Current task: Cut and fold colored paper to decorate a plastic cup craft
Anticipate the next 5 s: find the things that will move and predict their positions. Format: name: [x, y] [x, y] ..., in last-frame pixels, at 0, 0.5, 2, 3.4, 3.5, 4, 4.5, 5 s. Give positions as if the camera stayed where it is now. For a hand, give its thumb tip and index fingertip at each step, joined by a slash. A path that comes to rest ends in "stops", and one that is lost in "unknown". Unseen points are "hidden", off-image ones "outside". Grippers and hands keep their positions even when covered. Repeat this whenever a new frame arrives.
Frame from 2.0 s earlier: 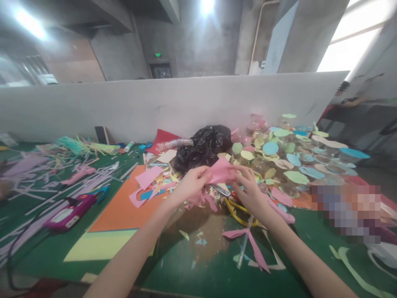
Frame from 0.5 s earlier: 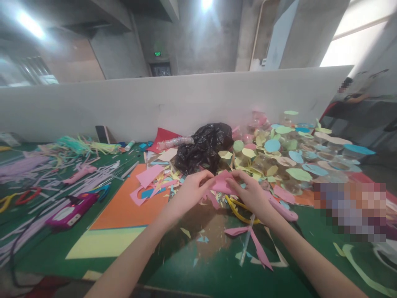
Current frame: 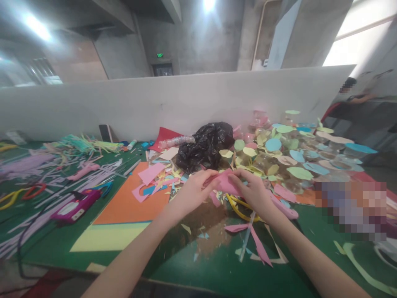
folded pink paper: [223, 182] [223, 181] [206, 213] [212, 199] [213, 200] [209, 202] [204, 204] [199, 230]
left hand: [219, 180]/[221, 179] [216, 179]/[218, 180] [196, 220]/[193, 235] [206, 222]/[207, 235] [207, 223]/[208, 238] [202, 223]/[201, 241] [199, 224]/[198, 242] [190, 216]/[189, 227]
right hand: [230, 175]/[231, 182] [229, 176]/[227, 180] [210, 203]/[218, 215] [202, 228]/[199, 228] [203, 228]/[200, 228] [214, 204]/[221, 217] [220, 188]/[226, 205] [212, 201]/[224, 215]

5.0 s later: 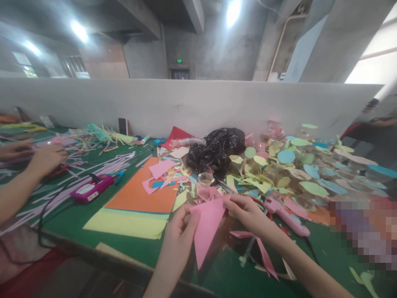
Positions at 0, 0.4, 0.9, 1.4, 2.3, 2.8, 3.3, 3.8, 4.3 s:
folded pink paper: [207, 225] [209, 224] [209, 226] [210, 228] [208, 227] [213, 235] [217, 241] [218, 243] [222, 244]
left hand: [200, 210]/[197, 222] [201, 212]/[200, 222] [201, 212]/[200, 222] [201, 214]/[200, 226] [200, 216]/[198, 228] [206, 215]/[205, 204] [215, 206]/[215, 218] [214, 206]/[216, 213] [212, 199]/[213, 208]
right hand: [222, 199]/[232, 215] [224, 198]/[216, 203] [223, 198]/[221, 211] [221, 197]/[227, 211] [221, 199]/[226, 212] [220, 202]/[226, 216] [217, 204]/[219, 216] [217, 204]/[224, 217] [216, 209]/[224, 220]

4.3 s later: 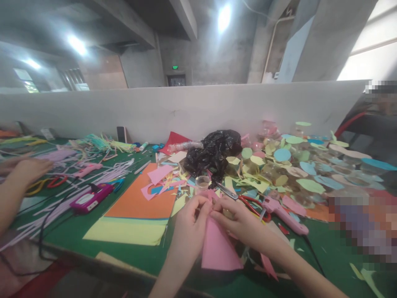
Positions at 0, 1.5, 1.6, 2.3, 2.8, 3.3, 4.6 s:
folded pink paper: [218, 247] [186, 214] [185, 212] [204, 229] [201, 220] [198, 214] [207, 213]
left hand: [207, 203]/[210, 211] [174, 193]/[176, 203] [172, 193]/[175, 203] [194, 201]/[192, 196] [195, 203]/[195, 202] [200, 209]/[201, 204] [207, 216]/[204, 227]
right hand: [212, 212]/[220, 222] [211, 210]/[216, 221] [212, 211]/[210, 214] [213, 219]/[200, 218] [214, 218]/[205, 221] [212, 217]/[206, 219] [212, 209]/[211, 214]

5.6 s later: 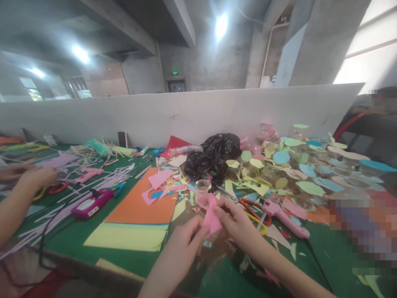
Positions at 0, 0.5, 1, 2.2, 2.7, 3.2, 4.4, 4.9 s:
folded pink paper: [212, 218] [207, 208] [207, 211] [215, 233] [193, 206] [193, 204] [191, 202] [185, 171]
scissors with yellow and red handles: [239, 204] [239, 204] [239, 204] [239, 204] [239, 204] [238, 204] [242, 185] [235, 183]
left hand: [207, 225]/[200, 242] [206, 217]/[205, 233] [207, 219]/[202, 234] [212, 238]/[203, 247] [195, 213]/[193, 221] [196, 211]/[195, 213] [194, 206]/[191, 210] [187, 177]/[186, 180]
right hand: [214, 208]/[218, 218] [205, 219]/[212, 236] [211, 211]/[218, 238] [212, 211]/[215, 219] [243, 204]/[241, 204] [243, 207]/[242, 205] [236, 181]/[241, 191] [234, 190]/[237, 175]

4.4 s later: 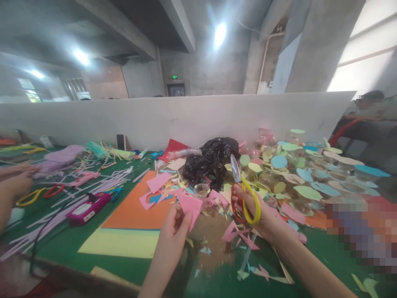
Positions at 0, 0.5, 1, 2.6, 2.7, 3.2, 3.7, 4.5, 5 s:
folded pink paper: [190, 207] [185, 175] [175, 175] [245, 235] [232, 221] [221, 223] [230, 221] [182, 219] [216, 221]
scissors with yellow and red handles: [241, 190] [235, 188] [237, 189] [258, 186] [257, 186] [259, 190] [267, 193] [259, 190] hidden
forked pink paper scrap: [239, 234] [239, 234] [239, 234] [229, 214] [220, 207] [218, 200] [218, 207] [205, 210] [210, 207]
left hand: [193, 210]/[190, 215] [187, 181]/[185, 184] [178, 180]/[175, 185] [236, 236]/[241, 240] [224, 225]/[225, 230] [223, 218]/[228, 218] [227, 226]/[226, 234] [179, 223]/[176, 227] [217, 229]/[216, 232]
right hand: [235, 186]/[240, 195] [233, 194]/[236, 179] [230, 195]/[239, 191] [247, 178]/[242, 191] [247, 179]/[240, 192] [240, 188]/[242, 201] [250, 196]/[245, 206] [242, 190]/[243, 204] unknown

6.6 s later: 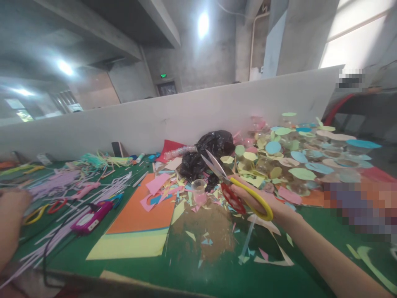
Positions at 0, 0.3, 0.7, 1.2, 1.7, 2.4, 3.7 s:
folded pink paper: hidden hidden [195, 150] [210, 148] [211, 151] [209, 153] [216, 159]
scissors with yellow and red handles: hidden [227, 186] [230, 180] [231, 178] [232, 180] stops

